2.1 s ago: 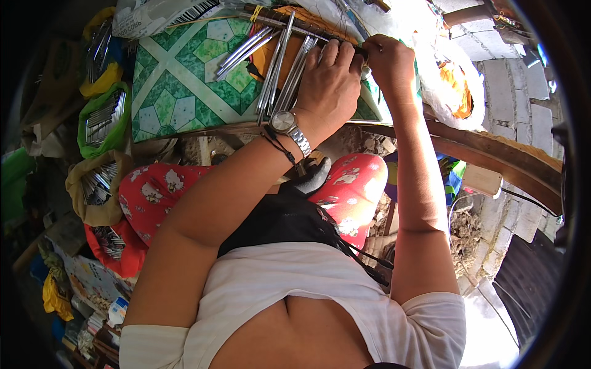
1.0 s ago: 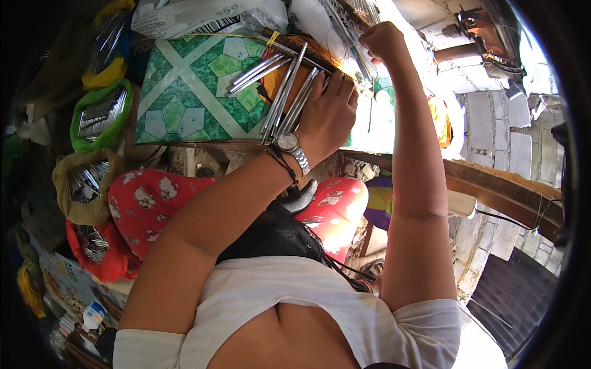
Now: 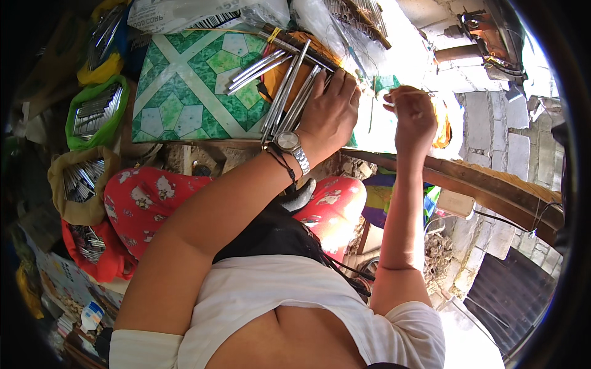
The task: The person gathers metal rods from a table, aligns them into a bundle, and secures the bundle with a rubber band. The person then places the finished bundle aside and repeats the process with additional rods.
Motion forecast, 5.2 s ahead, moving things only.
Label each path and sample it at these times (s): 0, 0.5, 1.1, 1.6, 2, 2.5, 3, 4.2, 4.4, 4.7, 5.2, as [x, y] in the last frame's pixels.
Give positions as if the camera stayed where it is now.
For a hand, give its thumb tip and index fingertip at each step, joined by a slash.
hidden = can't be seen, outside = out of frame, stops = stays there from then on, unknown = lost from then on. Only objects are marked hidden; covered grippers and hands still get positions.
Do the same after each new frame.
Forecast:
thin wooden skewer: [399, 107] [388, 109] [384, 110] [387, 82] [387, 64] hidden hidden [416, 100] [417, 99] [419, 99] [423, 98]
right hand: [397, 90]/[397, 90] [371, 95]/[372, 90] [370, 96]/[371, 91] [373, 80]/[370, 79] [371, 72]/[370, 70] [387, 62]/[384, 62] [376, 136]/[381, 141] [394, 94]/[394, 92] [391, 94]/[393, 93] [394, 93]/[393, 92] [398, 90]/[398, 90]

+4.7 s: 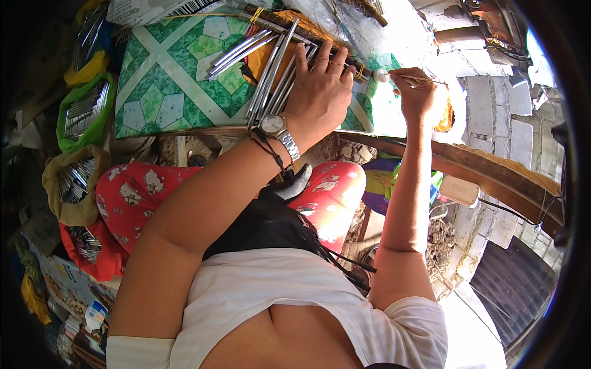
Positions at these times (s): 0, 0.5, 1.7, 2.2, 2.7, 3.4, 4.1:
thin wooden skewer: [419, 79] [424, 78] [397, 69] [392, 53] [391, 55] [381, 36] [386, 119]
right hand: [392, 73]/[392, 72] [397, 70]/[397, 69] [366, 61]/[367, 60] [360, 56]/[364, 57] [356, 58]/[362, 59] [356, 55]/[359, 54] [385, 119]/[388, 117]

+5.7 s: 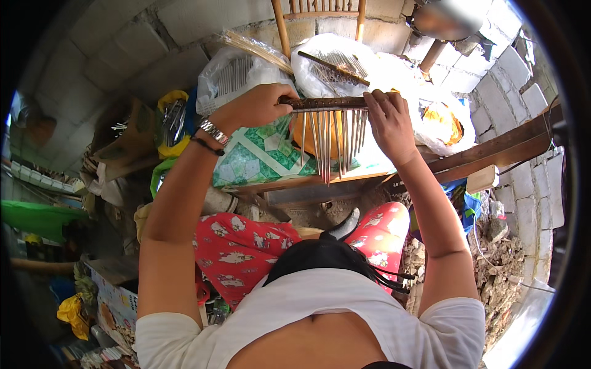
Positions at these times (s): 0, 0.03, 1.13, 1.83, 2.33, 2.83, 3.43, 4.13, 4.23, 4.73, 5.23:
wind chime with wooden bar and metal tubes: [329, 125] [329, 123] [350, 99] [345, 131] [367, 140] [329, 126] [298, 129] [278, 89] [280, 89] [279, 81] [281, 64]
long metal spacer rod: [328, 110] [328, 107] hidden hidden hidden [351, 98] [312, 100] [280, 89] [282, 87] [278, 81] [275, 64]
yellow rubber band: hidden hidden [398, 78] [409, 96] [407, 96] [378, 67] [389, 56] hidden hidden hidden hidden
yellow rubber band: hidden hidden hidden [300, 142] hidden hidden [229, 171] [250, 119] [262, 118] [269, 106] hidden
left hand: [291, 112]/[295, 103] [290, 108]/[294, 98] [350, 91]/[344, 81] [364, 121]/[364, 110] [370, 127]/[362, 116] [355, 108]/[331, 101] [316, 111]/[294, 108] [305, 65]/[279, 66] [307, 62]/[281, 63] [299, 52]/[276, 60] [299, 33]/[280, 44]
right hand: [372, 112]/[367, 94] [374, 110]/[369, 90] [392, 93]/[394, 87] [403, 107]/[406, 104] [406, 108]/[407, 102] [379, 77]/[379, 73] [382, 60]/[384, 61] [282, 123]/[280, 116] [278, 123]/[277, 115] [274, 125]/[282, 119] [283, 166]/[287, 159]

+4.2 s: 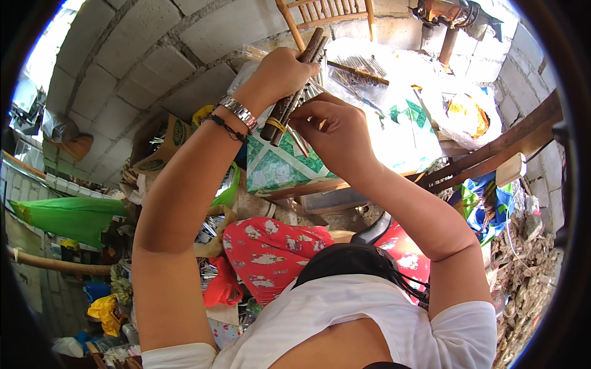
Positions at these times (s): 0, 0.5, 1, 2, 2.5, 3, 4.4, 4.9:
wind chime with wooden bar and metal tubes: [297, 97] [296, 90] [297, 74] [284, 78] [256, 72] [246, 66] outside outside
long metal spacer rod: [300, 95] [296, 90] [291, 74] [282, 62] [389, 40] [341, 122] [326, 128] [326, 128]
yellow rubber band: [276, 125] [280, 113] hidden hidden hidden hidden hidden hidden
left hand: [318, 69]/[296, 73] [310, 61]/[292, 70] [308, 42]/[293, 54] [303, 60]/[295, 53] [260, 58]/[258, 47] [252, 44]/[249, 31] outside outside
right hand: [293, 128]/[291, 121] [289, 130]/[295, 124] [307, 169]/[309, 162] [348, 27]/[342, 29] [445, 42]/[438, 42] [379, 113]/[385, 111] unknown

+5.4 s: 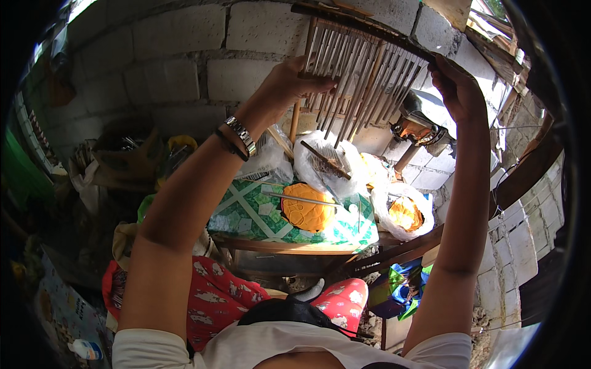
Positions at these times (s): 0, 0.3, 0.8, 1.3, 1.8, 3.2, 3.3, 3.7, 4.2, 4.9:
wind chime with wooden bar and metal tubes: [356, 74] [350, 73] [342, 67] [329, 64] [286, 155] [251, 178] [248, 179] [201, 166] [128, 137] hidden
left hand: [332, 83]/[322, 69] [321, 118]/[314, 95] [297, 132]/[300, 137] [281, 95]/[300, 110] [283, 102]/[351, 150] [256, 198]/[268, 180] [252, 196]/[268, 175] [208, 168]/[213, 167] [124, 123]/[121, 117] [127, 138]/[124, 135]
right hand: [441, 57]/[432, 55] [437, 55]/[428, 53] [429, 49]/[421, 49] [427, 42]/[416, 39] [391, 48]/[374, 39] [290, 116]/[275, 97] [290, 120]/[274, 93] [340, 170]/[327, 148] [378, 236]/[376, 227] [355, 186]/[356, 181]

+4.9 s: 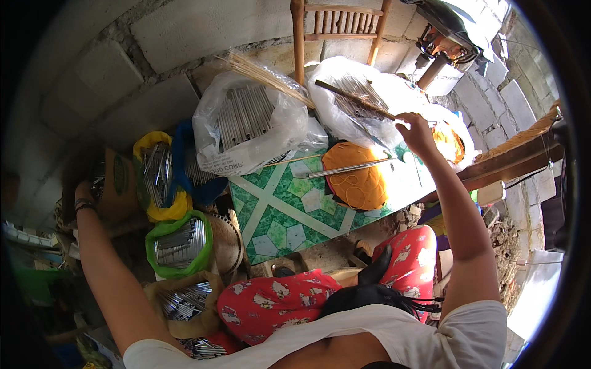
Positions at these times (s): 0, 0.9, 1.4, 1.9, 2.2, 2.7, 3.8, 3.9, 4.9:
dark wooden stick with strings: [356, 100] [313, 122] [309, 195] [303, 217] [317, 227] [315, 217] [378, 239] [382, 242] [340, 251]
left hand: [89, 179]/[84, 177] [268, 95]/[260, 72] [329, 144]/[321, 152] [242, 176]/[268, 173] [267, 209]/[277, 191] [263, 220]/[259, 202] [321, 266]/[315, 244] [326, 263]/[320, 240] [348, 246]/[352, 242]
right hand: [398, 126]/[397, 119] [368, 203]/[359, 190] [341, 250]/[340, 247] [401, 220]/[400, 197] [367, 254]/[357, 238] [364, 240]/[352, 235] [412, 190]/[406, 180] [408, 191]/[401, 181] [335, 197]/[335, 196]

